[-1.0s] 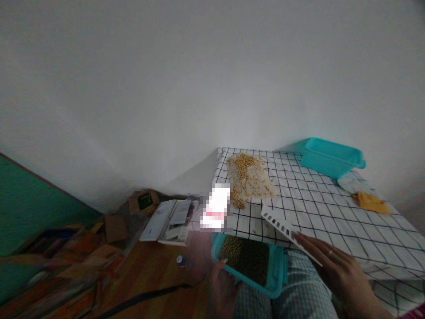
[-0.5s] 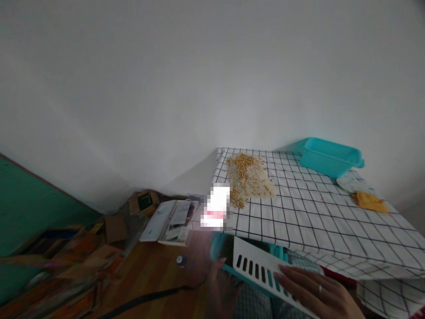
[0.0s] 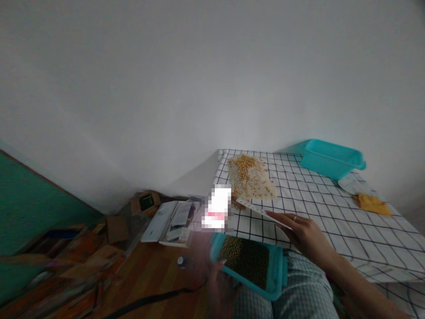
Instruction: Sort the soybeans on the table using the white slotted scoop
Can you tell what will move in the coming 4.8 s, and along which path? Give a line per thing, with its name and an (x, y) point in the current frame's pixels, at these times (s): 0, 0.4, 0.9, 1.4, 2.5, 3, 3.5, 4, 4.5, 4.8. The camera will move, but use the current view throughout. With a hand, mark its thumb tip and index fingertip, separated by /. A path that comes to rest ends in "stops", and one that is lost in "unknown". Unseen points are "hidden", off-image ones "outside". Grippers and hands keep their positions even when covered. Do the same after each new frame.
white slotted scoop: (263, 214) (264, 209) (265, 215) (266, 219) (263, 224) (266, 232) (268, 230) (264, 245) (264, 220) (259, 221)
small teal container of beans: (247, 263) (247, 263) (247, 263) (248, 263) (247, 263) (243, 262) (239, 259) stops
left hand: (228, 262)/(228, 257) (229, 262)/(230, 256) (227, 260)/(229, 257) (227, 261)/(229, 257) (226, 260)/(228, 258) (224, 263)/(223, 257) (217, 263)/(219, 258) stops
right hand: (281, 225)/(267, 212) (284, 223)/(270, 210) (284, 225)/(269, 213) (284, 228)/(269, 215) (284, 233)/(269, 221) (289, 242)/(271, 230) (291, 239)/(274, 229) (289, 258)/(271, 245) (279, 227)/(269, 216) (273, 226)/(262, 215)

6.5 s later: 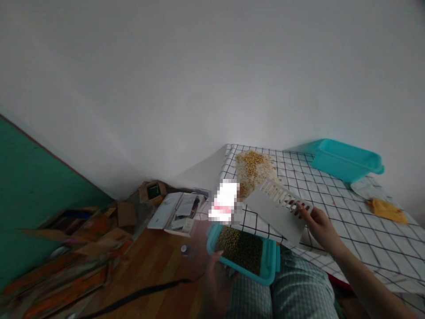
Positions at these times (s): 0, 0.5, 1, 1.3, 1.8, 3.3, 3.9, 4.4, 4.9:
white slotted scoop: (279, 211) (287, 202) (286, 193) (284, 188) (266, 185) (263, 201) (266, 203) (270, 204) (268, 215)
right hand: (297, 206)/(293, 214) (304, 200)/(302, 209) (303, 194)/(298, 200) (296, 196)/(291, 190) (279, 194)/(271, 184) (283, 208)/(269, 200) (286, 212)/(272, 202) (290, 215)/(276, 205) (288, 222)/(272, 212)

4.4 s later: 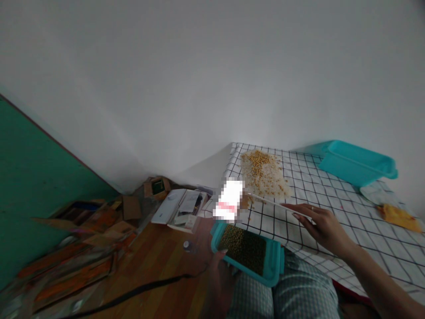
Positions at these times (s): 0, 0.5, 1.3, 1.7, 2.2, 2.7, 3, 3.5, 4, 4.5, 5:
white slotted scoop: (276, 205) (275, 216) (274, 222) (274, 225) (273, 232) (274, 229) (276, 239) (280, 222) (275, 219) (285, 206) (278, 210)
right hand: (297, 217)/(283, 206) (295, 224)/(279, 213) (292, 229)/(276, 219) (293, 232)/(277, 222) (295, 242)/(277, 228) (296, 241)/(278, 228) (299, 250)/(280, 237) (299, 228)/(287, 222) (292, 215)/(291, 226) (301, 208)/(293, 211) (295, 213)/(288, 216)

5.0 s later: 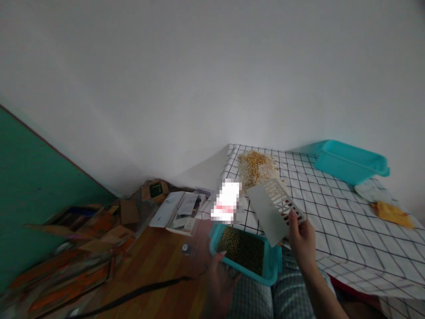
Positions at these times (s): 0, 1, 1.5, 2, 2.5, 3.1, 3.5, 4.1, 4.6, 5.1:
white slotted scoop: (274, 210) (269, 222) (270, 215) (268, 211) (267, 208) (268, 209) (269, 208) (270, 201) (293, 190) (275, 206)
right hand: (290, 212)/(284, 215) (285, 222)/(279, 227) (284, 216)/(279, 222) (284, 210)/(278, 216) (280, 210)/(274, 210) (284, 210)/(277, 208) (283, 211)/(277, 209) (284, 204)/(277, 203) (310, 199)/(301, 190) (293, 215)/(277, 204)

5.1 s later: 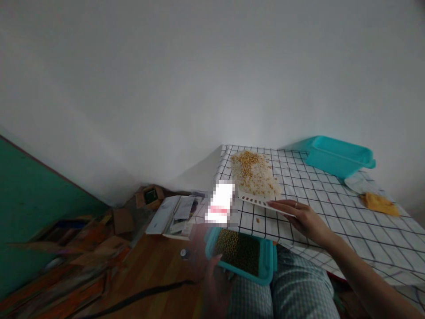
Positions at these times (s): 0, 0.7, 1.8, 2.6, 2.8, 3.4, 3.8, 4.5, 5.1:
white slotted scoop: (268, 206) (271, 207) (285, 221) (288, 237) (288, 237) (293, 243) (287, 252) (288, 233) (289, 237)
right hand: (285, 212)/(269, 203) (291, 216)/(276, 205) (306, 235)/(291, 220) (314, 256)/(297, 239) (317, 259)/(298, 243) (319, 268)/(303, 249) (316, 275)/(296, 258) (311, 250)/(297, 236) (311, 252)/(296, 237)

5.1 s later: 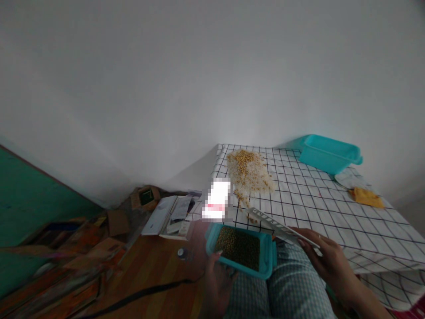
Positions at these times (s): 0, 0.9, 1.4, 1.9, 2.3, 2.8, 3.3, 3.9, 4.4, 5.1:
white slotted scoop: (282, 229) (279, 225) (271, 242) (279, 212) (280, 197) (278, 194) (271, 198) (269, 190) (267, 189) (265, 194)
right hand: (302, 241)/(288, 229) (296, 238)/(283, 224) (296, 252)/(280, 241) (296, 211)/(290, 213) (298, 190)/(294, 197) (295, 187)/(289, 192) (288, 191)/(284, 197) (287, 185)/(279, 186) (283, 185)/(276, 187) (281, 187)/(276, 191)

